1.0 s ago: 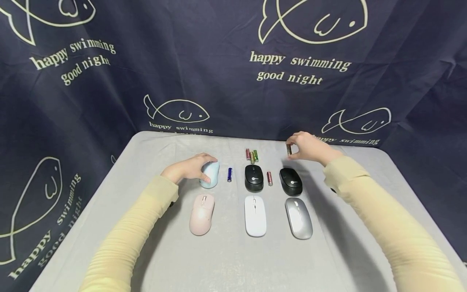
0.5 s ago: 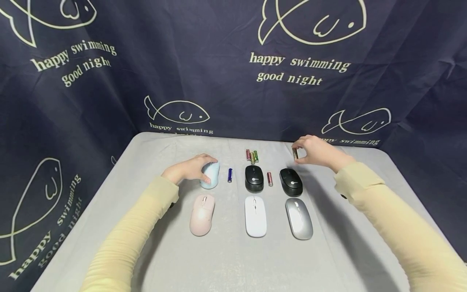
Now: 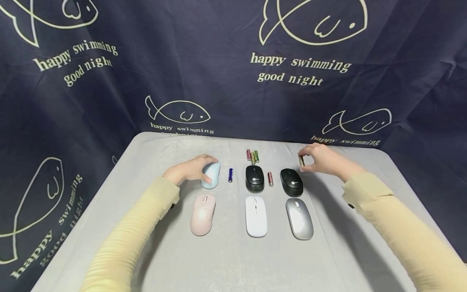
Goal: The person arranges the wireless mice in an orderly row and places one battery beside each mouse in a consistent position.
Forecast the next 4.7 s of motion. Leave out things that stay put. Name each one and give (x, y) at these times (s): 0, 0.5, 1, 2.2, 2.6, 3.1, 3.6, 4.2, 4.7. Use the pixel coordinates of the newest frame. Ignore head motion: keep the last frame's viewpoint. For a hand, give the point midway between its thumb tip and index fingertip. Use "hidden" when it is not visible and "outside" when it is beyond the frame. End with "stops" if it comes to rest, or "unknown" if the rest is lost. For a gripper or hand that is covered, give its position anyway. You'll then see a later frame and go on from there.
dark bronze battery: (301, 161) (306, 167) (304, 174) (304, 180) stops
right hand: (306, 163) (309, 168) (309, 175) (309, 182) (309, 181) (310, 181) (310, 174) (303, 165) (293, 156)

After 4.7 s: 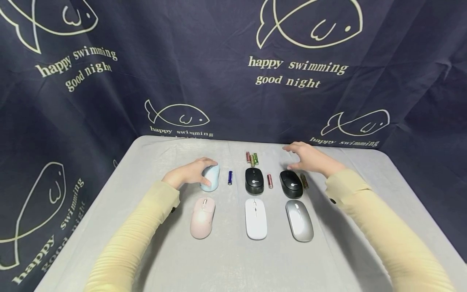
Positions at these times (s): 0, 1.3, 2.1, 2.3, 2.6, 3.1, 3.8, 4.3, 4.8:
right hand: (291, 158) (269, 151) (262, 158) (262, 159) (261, 160) (261, 161) (261, 161) (262, 158) (262, 155)

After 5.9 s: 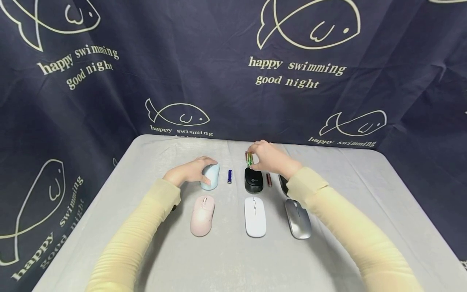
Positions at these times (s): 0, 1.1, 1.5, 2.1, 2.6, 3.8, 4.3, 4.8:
green battery: (250, 160) (233, 185) (229, 197) (229, 210) (228, 214) stops
right hand: (253, 160) (237, 186) (233, 199) (232, 212) (233, 216) (232, 218) (232, 212) (240, 195)

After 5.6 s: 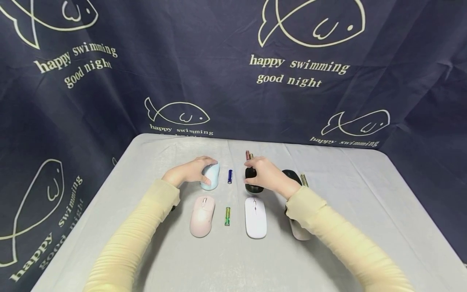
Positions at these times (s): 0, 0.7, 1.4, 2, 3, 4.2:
right hand: (249, 173) (254, 160) (256, 157) (256, 157) (255, 159) (264, 156)

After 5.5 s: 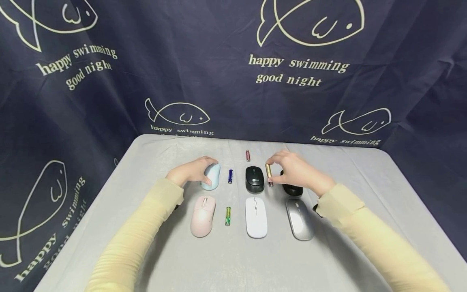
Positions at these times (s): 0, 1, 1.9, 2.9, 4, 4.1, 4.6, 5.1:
gold battery: (269, 170) (277, 195) (276, 210) (276, 214) stops
right hand: (273, 172) (281, 196) (280, 212) (279, 216) (278, 203) (276, 199) (267, 175) (259, 161)

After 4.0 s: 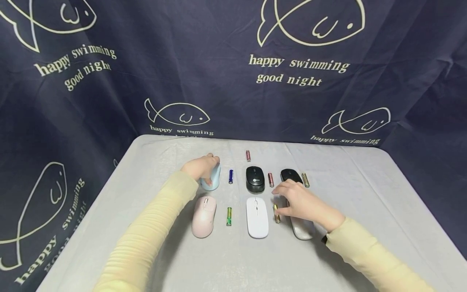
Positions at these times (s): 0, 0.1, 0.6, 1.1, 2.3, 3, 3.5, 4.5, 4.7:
right hand: (279, 204) (277, 199) (268, 175) (259, 161) (252, 152) (251, 158) (253, 160) (255, 156) (257, 154)

